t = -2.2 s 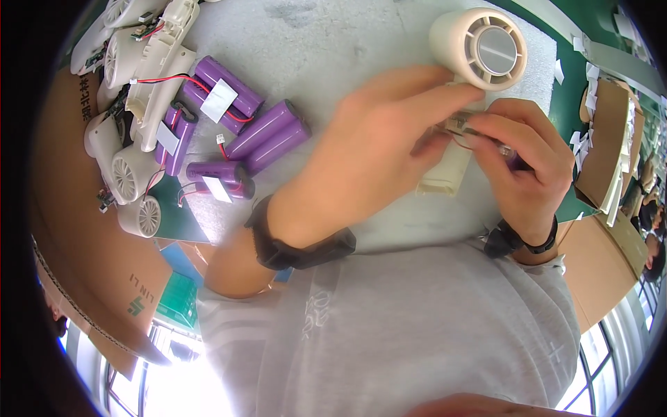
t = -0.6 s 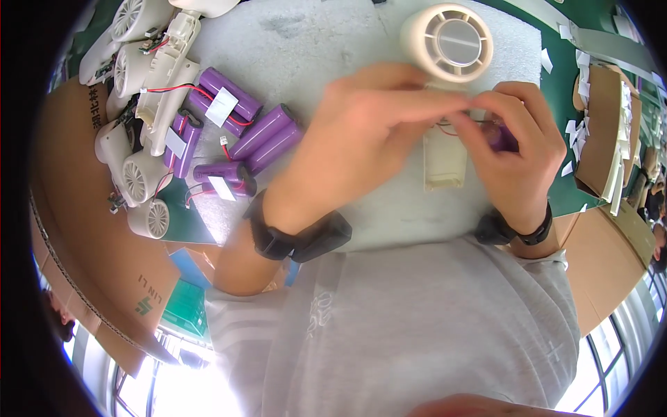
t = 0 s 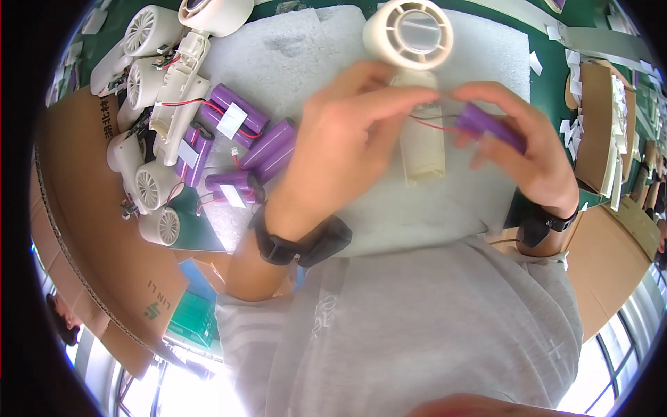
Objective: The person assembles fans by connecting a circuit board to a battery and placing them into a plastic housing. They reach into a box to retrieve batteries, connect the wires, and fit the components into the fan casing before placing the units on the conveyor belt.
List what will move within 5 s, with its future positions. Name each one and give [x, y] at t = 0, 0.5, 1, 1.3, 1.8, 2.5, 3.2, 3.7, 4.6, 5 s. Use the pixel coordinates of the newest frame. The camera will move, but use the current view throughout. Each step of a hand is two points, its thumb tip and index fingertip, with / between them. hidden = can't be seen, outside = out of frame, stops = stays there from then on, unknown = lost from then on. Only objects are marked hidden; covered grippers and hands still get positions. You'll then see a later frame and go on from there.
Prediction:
white fan housing: [416, 83] [412, 87] [414, 83] [413, 86] [392, 87] [361, 66] [363, 61] [379, 67] [388, 79] [390, 79]
purple battery pack: [490, 129] [474, 124] [473, 122] [467, 125] [454, 125] [429, 116] [457, 122] [457, 122] [459, 143] [438, 157]
left hand: [394, 116]/[430, 95] [394, 127]/[424, 97] [394, 127]/[423, 97] [392, 127]/[417, 98] [375, 112]/[394, 85] [352, 86]/[362, 58] [354, 85]/[365, 55] [373, 93]/[382, 62] [390, 101]/[394, 72] [387, 100]/[398, 73]
right hand: [475, 144]/[464, 107] [483, 132]/[492, 120] [487, 139]/[489, 129] [479, 142]/[484, 137] [462, 131]/[468, 134] [433, 113]/[438, 113] [507, 91]/[513, 87] [477, 108]/[486, 72] [463, 191]/[419, 102] [441, 188]/[418, 115]

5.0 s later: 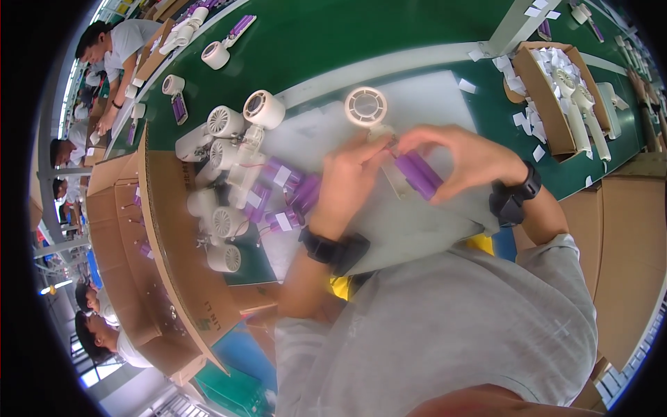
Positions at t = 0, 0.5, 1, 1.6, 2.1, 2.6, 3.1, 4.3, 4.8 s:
white fan housing: [381, 138] [382, 137] [381, 134] [384, 135] [395, 137] [410, 124] outside stops
purple battery pack: [418, 174] [404, 177] [402, 170] [400, 169] [407, 174] [418, 163] outside stops
purple battery pack: [306, 195] [306, 195] [306, 195] [306, 195] [306, 195] [306, 195] hidden [393, 113] [402, 100]
left hand: [383, 152]/[385, 132] [380, 156]/[389, 133] [375, 157]/[391, 135] [393, 170]/[392, 134] [406, 171]/[405, 131] [413, 158]/[413, 128] [356, 167]/[359, 146] [379, 110]/[386, 102] [397, 109]/[400, 91]
right hand: [434, 203]/[401, 153] [417, 199]/[396, 165] [416, 195]/[402, 170] [414, 191]/[396, 151] [419, 196]/[398, 151] [432, 172]/[412, 133] [405, 126]/[398, 107] [386, 133]/[391, 103] [404, 112]/[406, 90]

